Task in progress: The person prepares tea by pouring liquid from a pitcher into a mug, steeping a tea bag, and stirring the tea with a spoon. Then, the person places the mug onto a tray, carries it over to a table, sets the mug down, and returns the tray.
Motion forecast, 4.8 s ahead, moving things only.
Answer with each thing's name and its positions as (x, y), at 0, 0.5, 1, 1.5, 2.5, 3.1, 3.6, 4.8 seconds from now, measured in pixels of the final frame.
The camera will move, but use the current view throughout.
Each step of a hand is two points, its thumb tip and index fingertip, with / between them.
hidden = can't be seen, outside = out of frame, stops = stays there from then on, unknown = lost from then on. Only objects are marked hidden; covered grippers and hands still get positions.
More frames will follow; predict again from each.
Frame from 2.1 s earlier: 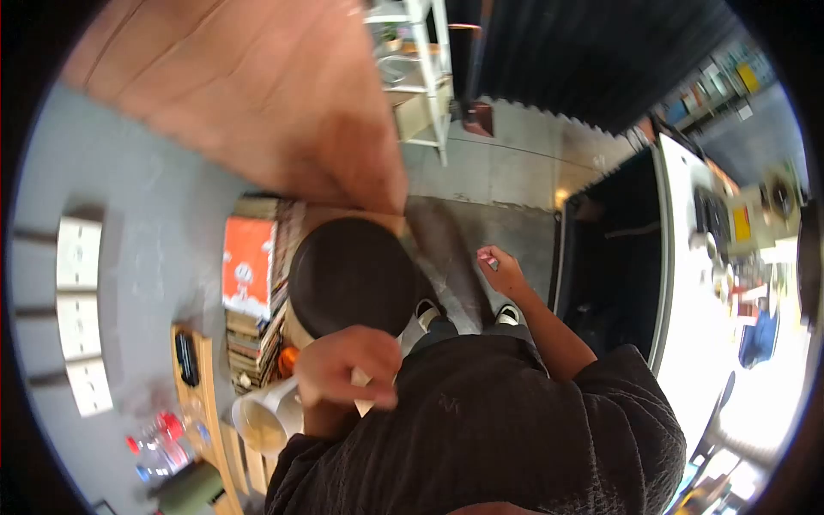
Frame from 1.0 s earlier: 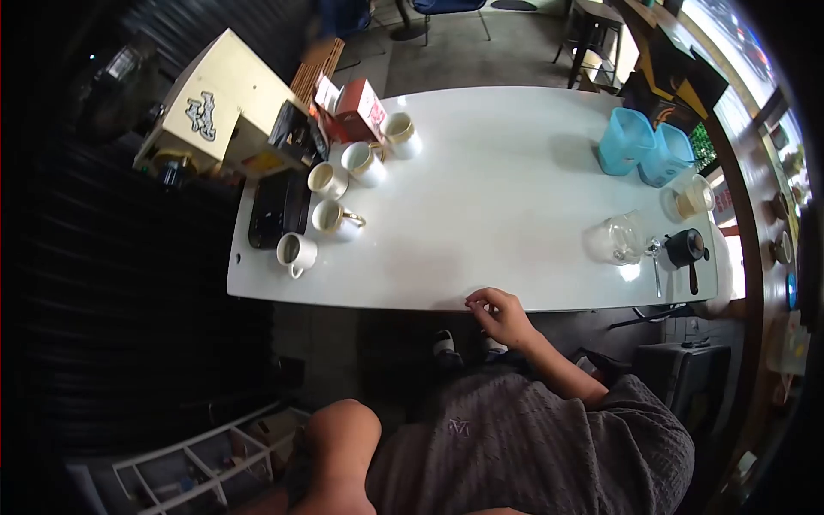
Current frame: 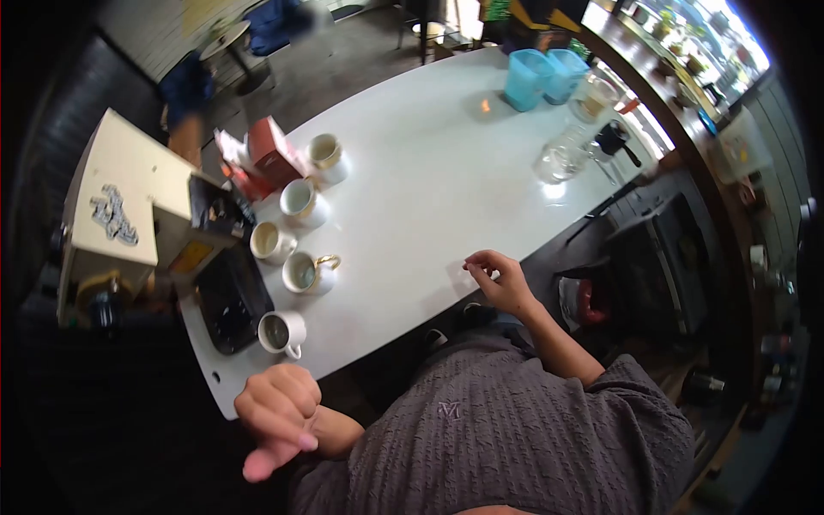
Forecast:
white mug with gold handle: (304, 203) (304, 203) (304, 203) (304, 203) (301, 202) (514, 201) (607, 214) (640, 360)
left hand: (255, 479)/(301, 440) (422, 280)/(438, 279) (543, 187)/(546, 201) (544, 225)/(550, 233) (321, 191)/(295, 219) (523, 214)/(498, 176) (605, 253)/(593, 209) (633, 347)/(617, 358)
right hand: (472, 268)/(469, 261) (533, 258)/(531, 252) (581, 200)/(578, 196) (574, 204)/(573, 202) (533, 226)/(534, 223) (579, 203)/(579, 199) (632, 228)/(618, 184) (622, 369)/(650, 355)

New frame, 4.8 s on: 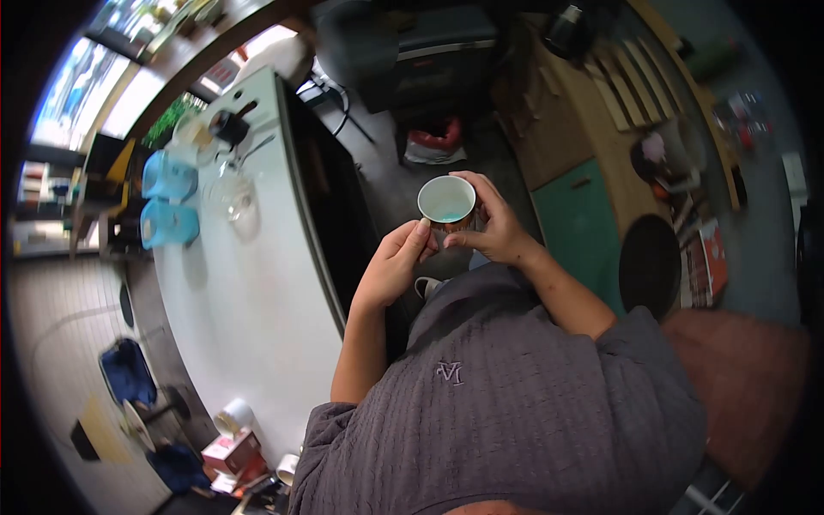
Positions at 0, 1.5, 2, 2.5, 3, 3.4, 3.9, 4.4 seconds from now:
white mug with gold handle: (448, 206) (613, 144) (575, 50) (602, 57) (623, 75) (626, 80) (632, 78) (637, 76)
plastic tea pitcher with pink flower print: (663, 154) (704, 153) (691, 118) (697, 126) (690, 143) (681, 153) (678, 155) (681, 149)
left hand: (422, 221)/(432, 244) (581, 161)/(578, 168) (539, 65)/(535, 71) (565, 68)/(560, 73) (587, 82)/(584, 87) (594, 86)/(591, 91) (600, 83)/(597, 89) (602, 80)/(599, 88)
right hand: (447, 243)/(455, 175) (718, 176)/(710, 174) (712, 177)/(702, 181) (710, 179)/(700, 186) (700, 184)/(693, 191) (690, 187)/(682, 192) (686, 186)/(681, 186) (700, 187)/(703, 196)

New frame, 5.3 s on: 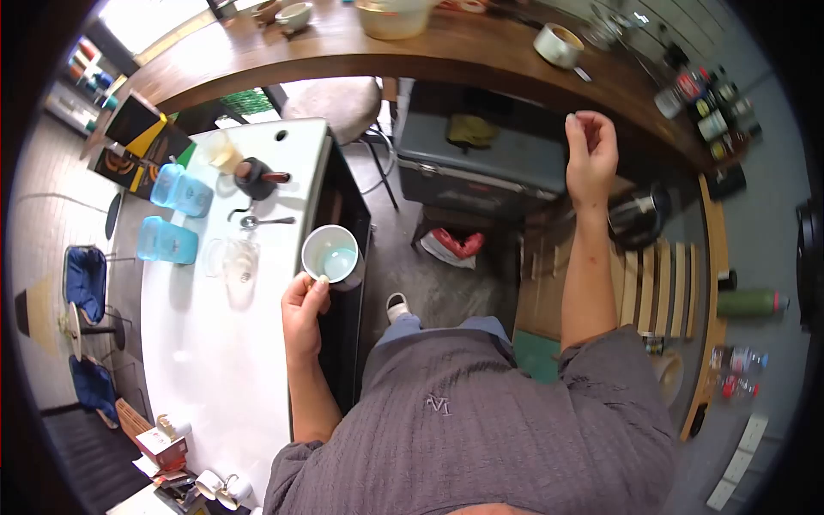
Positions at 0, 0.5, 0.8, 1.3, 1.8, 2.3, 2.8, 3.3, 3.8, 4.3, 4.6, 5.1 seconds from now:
white mug with gold handle: (332, 256) (259, 229) (257, 220) (343, 190) (579, 251) (664, 319) (683, 300) (676, 300) (673, 304) (669, 301) (668, 300) (667, 307)
clear water pitcher with multicolored flower print: (393, 17) outside outside (614, 51) (705, 437) (683, 438) (681, 435) (676, 441) (678, 447) (684, 437) (684, 434) (673, 445)
left hand: (321, 278)/(320, 295) (251, 252)/(259, 258) (247, 244)/(258, 247) (321, 205)/(316, 219) (562, 243)/(558, 253) (662, 314)/(655, 319) (681, 291)/(674, 296) (675, 291)/(667, 295) (673, 296)/(664, 298) (669, 292)/(659, 295) stops
right hand: (570, 116)/(577, 116) outside outside (769, 107)/(735, 111) (731, 488)/(713, 487) (711, 446)/(698, 451) (713, 440)/(700, 447) (708, 444)/(696, 451) (710, 450)/(698, 456) (715, 439)/(701, 447) (714, 435)/(699, 444) (705, 446)/(692, 454)

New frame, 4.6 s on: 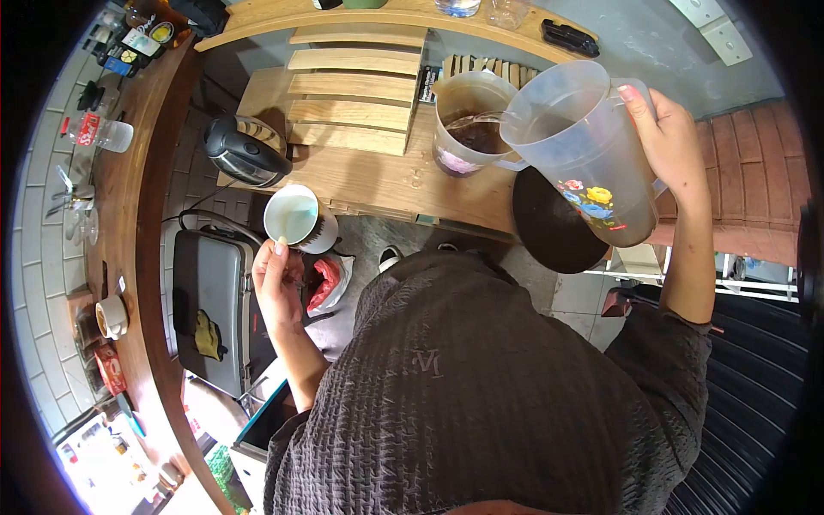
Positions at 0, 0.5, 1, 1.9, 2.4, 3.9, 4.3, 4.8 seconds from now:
white mug with gold handle: (299, 219) (314, 207) (316, 205) (312, 214) (322, 216) (228, 478) (250, 497) outside
clear water pitcher with multicolored flower print: (582, 149) (596, 169) (609, 157) (586, 151) (607, 156) (123, 425) (117, 437) (127, 435)
left hand: (278, 243)/(287, 256) (293, 228)/(297, 245) (295, 227)/(301, 242) (291, 236)/(296, 262) (302, 237)/(307, 257) (237, 490)/(248, 492) (262, 508)/(268, 506) outside
right hand: (621, 86)/(624, 107) (638, 109)/(637, 124) (646, 91)/(649, 111) (619, 89)/(626, 111) (645, 94)/(648, 113) unknown

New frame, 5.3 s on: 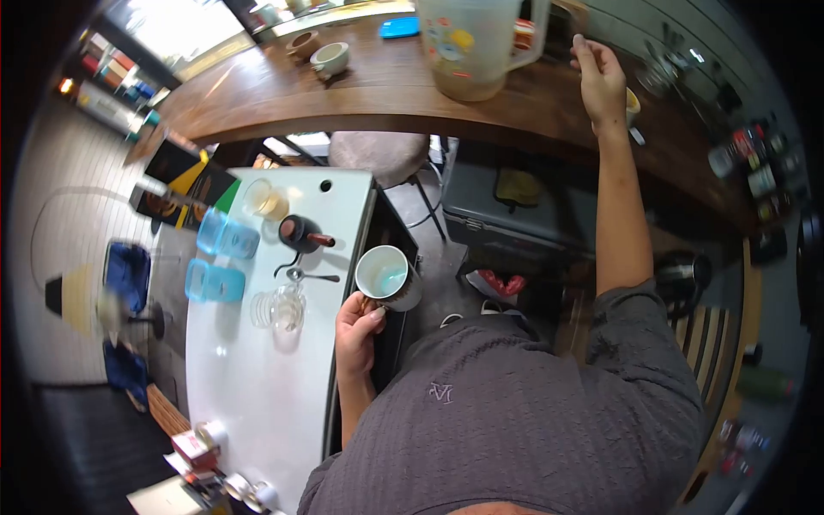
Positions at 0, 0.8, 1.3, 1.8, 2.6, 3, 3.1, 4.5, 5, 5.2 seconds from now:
white mug with gold handle: (388, 277) (626, 360) (655, 430) (663, 406) (665, 393) (664, 394) (663, 395) (662, 457) (665, 469) (665, 468)
plastic tea pitcher with pink flower print: (665, 437) (665, 437) (667, 435) (667, 456) (665, 473) (674, 468) (675, 465) outside stops
left hand: (378, 312)/(370, 312) (607, 368)/(604, 361) (644, 442)/(640, 438) (652, 418)/(648, 414) (651, 401)/(648, 397) (650, 403)/(648, 397) (648, 403)/(647, 397) (664, 444)/(648, 450) (664, 459)/(648, 463) (663, 459)/(648, 463)
right hand: (580, 39)/(573, 44) (662, 476)/(656, 481) (662, 465)/(656, 462) (661, 493)/(646, 499) (660, 513)/(649, 514) (670, 509)/(657, 511) (670, 507)/(658, 510) unknown

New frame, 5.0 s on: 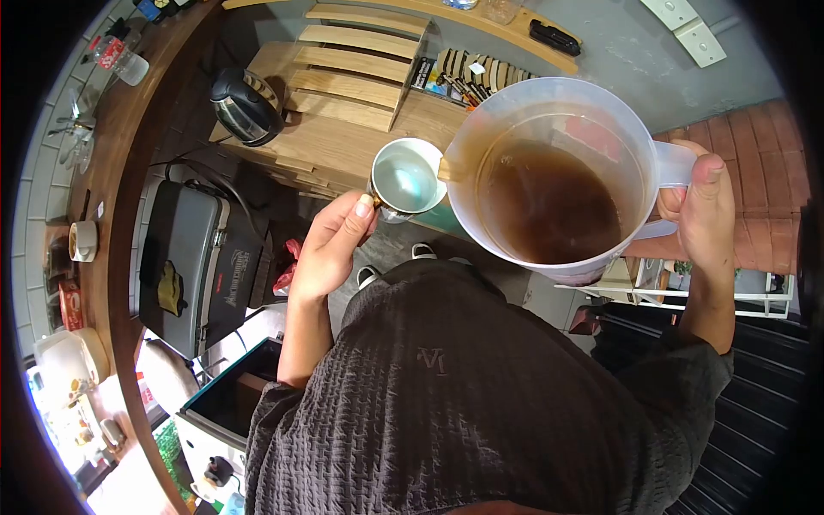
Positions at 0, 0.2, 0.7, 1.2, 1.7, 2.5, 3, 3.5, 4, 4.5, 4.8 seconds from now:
white mug with gold handle: (407, 179) (410, 174) (415, 162) (417, 157) (420, 156) (422, 164) stops
plastic tea pitcher with pink flower print: (551, 179) (548, 175) (542, 170) (539, 162) (539, 159) (538, 170) stops
left hand: (364, 201)/(372, 228) (371, 197)/(379, 222) (381, 184)/(386, 210) (383, 177)/(390, 202) (388, 176)/(395, 202) (412, 206)/(394, 211) (416, 216)/(397, 216) stops
right hand: (709, 145)/(657, 171) (697, 139)/(653, 167) (674, 117)/(658, 167) (663, 109)/(654, 160) (654, 100)/(644, 155) (652, 114)/(642, 166) (655, 124)/(647, 170) (650, 118)/(644, 169) stops

